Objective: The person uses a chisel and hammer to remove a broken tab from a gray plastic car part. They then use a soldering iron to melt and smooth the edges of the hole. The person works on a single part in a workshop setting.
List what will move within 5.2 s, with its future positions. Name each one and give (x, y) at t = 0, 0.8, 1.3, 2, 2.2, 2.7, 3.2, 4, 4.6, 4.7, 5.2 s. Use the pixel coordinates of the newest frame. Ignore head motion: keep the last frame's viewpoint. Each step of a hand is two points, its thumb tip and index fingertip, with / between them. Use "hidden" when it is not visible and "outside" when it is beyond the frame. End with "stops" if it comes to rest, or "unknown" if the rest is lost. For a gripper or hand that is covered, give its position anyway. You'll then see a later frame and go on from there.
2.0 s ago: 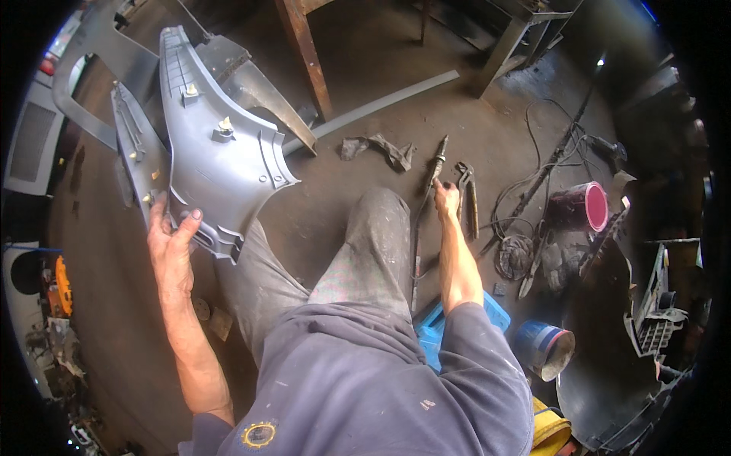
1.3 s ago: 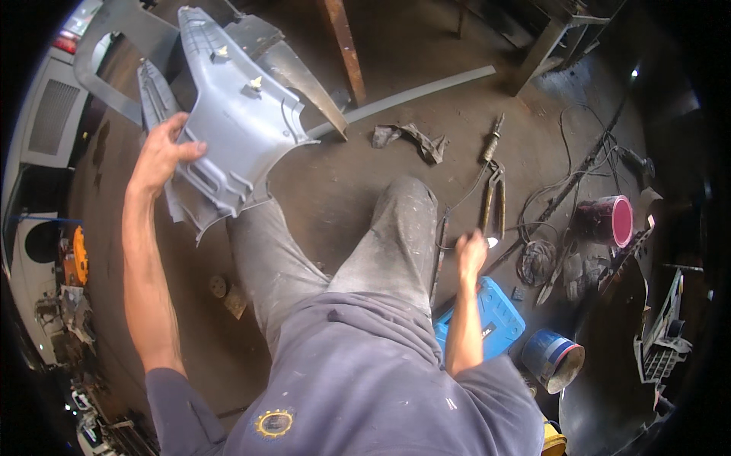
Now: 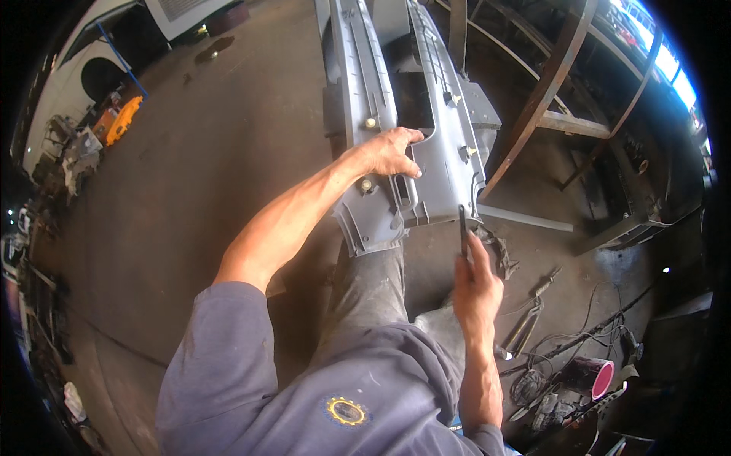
gray plastic pillar trim panel: (445, 154) (458, 146) (465, 132) (464, 127) (464, 127) (464, 126) (462, 122) (458, 126) (460, 120) stops
long flat metal blade: (465, 253) (455, 204) (470, 182) (466, 176) (466, 175) (467, 173) (468, 171) (480, 172) (467, 173) stops
left hand: (416, 173)/(418, 135) (430, 150)/(435, 125) (443, 146)/(442, 113) (442, 145)/(443, 116) stops
right hand: (465, 265)/(475, 238) (454, 208)/(460, 179) (466, 179)/(465, 154) (466, 177)/(459, 149) (465, 176)/(457, 149) (465, 175)/(455, 146) (467, 177)/(458, 145) (472, 174)/(471, 142) (466, 175)/(458, 142) stops

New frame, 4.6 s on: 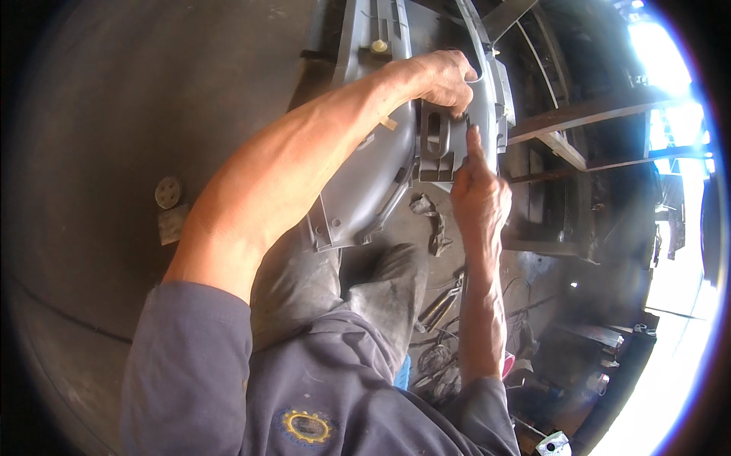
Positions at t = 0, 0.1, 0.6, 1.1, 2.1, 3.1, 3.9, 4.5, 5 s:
left hand: (453, 110)/(471, 84) (452, 108)/(470, 88) (453, 114)/(467, 84) (454, 113)/(470, 83) (453, 111)/(471, 92) (454, 117)/(466, 99) (447, 118)/(462, 98) stops
right hand: (468, 166)/(477, 126) (467, 167)/(474, 128) (466, 167)/(471, 127) (469, 166)/(472, 128) (467, 167)/(473, 128) (471, 155)/(475, 126) stops

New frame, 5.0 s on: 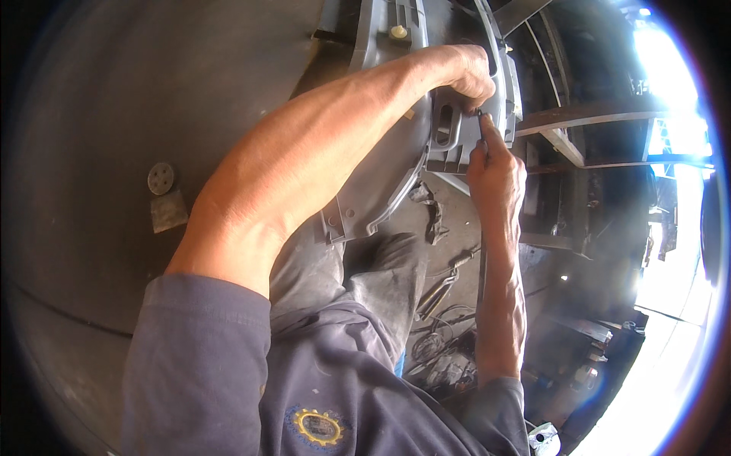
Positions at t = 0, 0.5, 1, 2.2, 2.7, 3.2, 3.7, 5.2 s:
long flat metal blade: (485, 155) (486, 154) (481, 153) (484, 163) (494, 178) (481, 160) stops
right hand: (481, 145)/(484, 117) (481, 145)/(483, 119) (477, 144)/(482, 117) (480, 151)/(485, 127) (489, 170)/(501, 146) (478, 152)/(484, 127) (477, 150)/(481, 127) (475, 148)/(481, 116)

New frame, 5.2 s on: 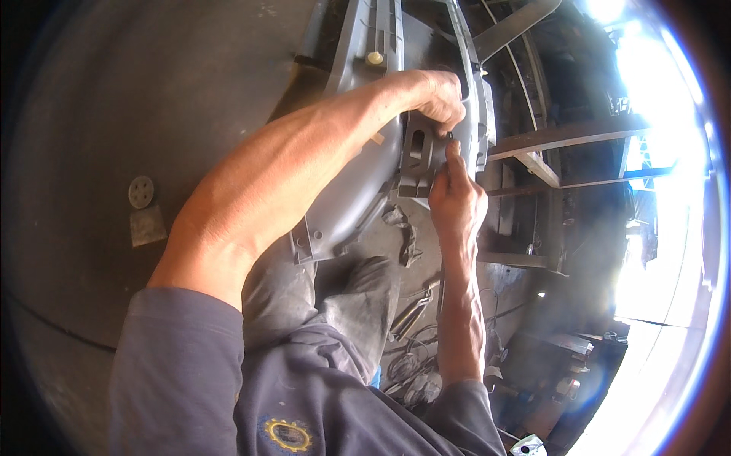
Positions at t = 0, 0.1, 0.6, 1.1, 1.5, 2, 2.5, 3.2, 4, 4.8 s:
right hand: (446, 173)/(453, 142) (447, 177)/(453, 145) (450, 171)/(451, 142) (451, 167)/(453, 146) (453, 166)/(450, 144) (448, 179)/(452, 149) (448, 177)/(453, 146) (449, 175)/(452, 148) (452, 181)/(459, 161) (447, 176)/(452, 156)

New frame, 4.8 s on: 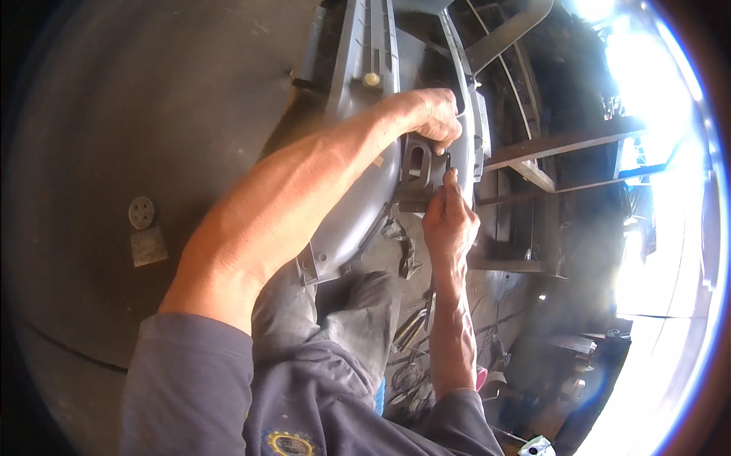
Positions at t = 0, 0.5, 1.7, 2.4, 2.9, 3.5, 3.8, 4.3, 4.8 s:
gray plastic pillar trim panel: (464, 139) (462, 137) (465, 138) (465, 140) (465, 139) (457, 142) (457, 149) (451, 145) (444, 138)
long flat metal blade: (447, 201) (445, 197) (447, 203) (448, 202) (447, 205) (466, 259) (392, 351) (409, 344) (390, 348)
left hand: (426, 150)/(439, 136) (433, 150)/(440, 132) (433, 150)/(440, 135) (432, 148)/(439, 134) (435, 150)/(441, 129) (428, 143)/(438, 130) (425, 155)/(436, 108) (445, 128)/(431, 109) (412, 141)/(424, 96)
right hand: (444, 191)/(448, 171) (445, 189)/(451, 163) (444, 198)/(448, 171) (444, 195)/(452, 168) (445, 198)/(448, 170) (459, 253)/(470, 225) (388, 342)/(402, 326) (404, 343)/(419, 329) (393, 341)/(398, 329)

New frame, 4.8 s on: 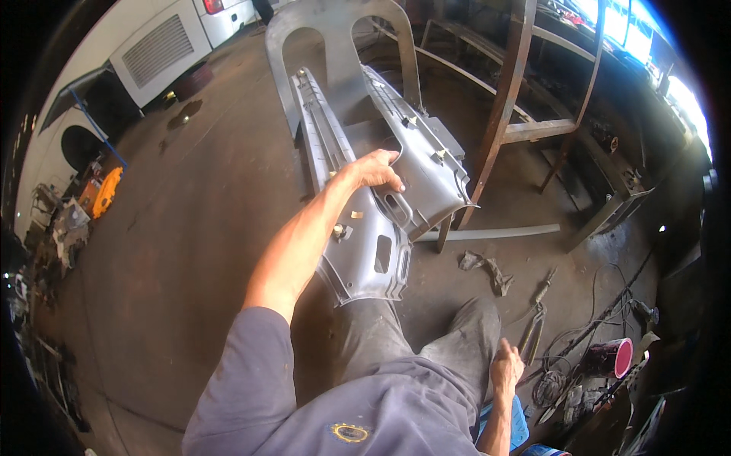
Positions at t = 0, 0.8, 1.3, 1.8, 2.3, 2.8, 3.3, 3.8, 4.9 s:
gray plastic pillar trim panel: (425, 171) (425, 174) (434, 169) (430, 164) (435, 161) (437, 169) (442, 164) (443, 173) (430, 185)
long flat metal blade: (501, 363) (456, 235) (455, 221) (460, 211) (453, 194) (492, 169) (487, 149) (458, 210) (365, 253)
left hand: (399, 190)/(397, 155) (403, 192)/(398, 157) (414, 191)/(412, 160) (411, 189)/(416, 170) (423, 187)/(423, 174) (425, 188)/(421, 163) (430, 178)/(428, 151) (435, 151)/(427, 133) (419, 182)/(417, 161)
right hand: (502, 355)/(503, 342) (449, 238)/(443, 213) (442, 212)/(436, 190) (435, 202)/(431, 192) (436, 197)/(432, 191) (394, 240)/(376, 229) (442, 165)/(448, 171) (429, 201)/(428, 193) (418, 217)/(407, 217)

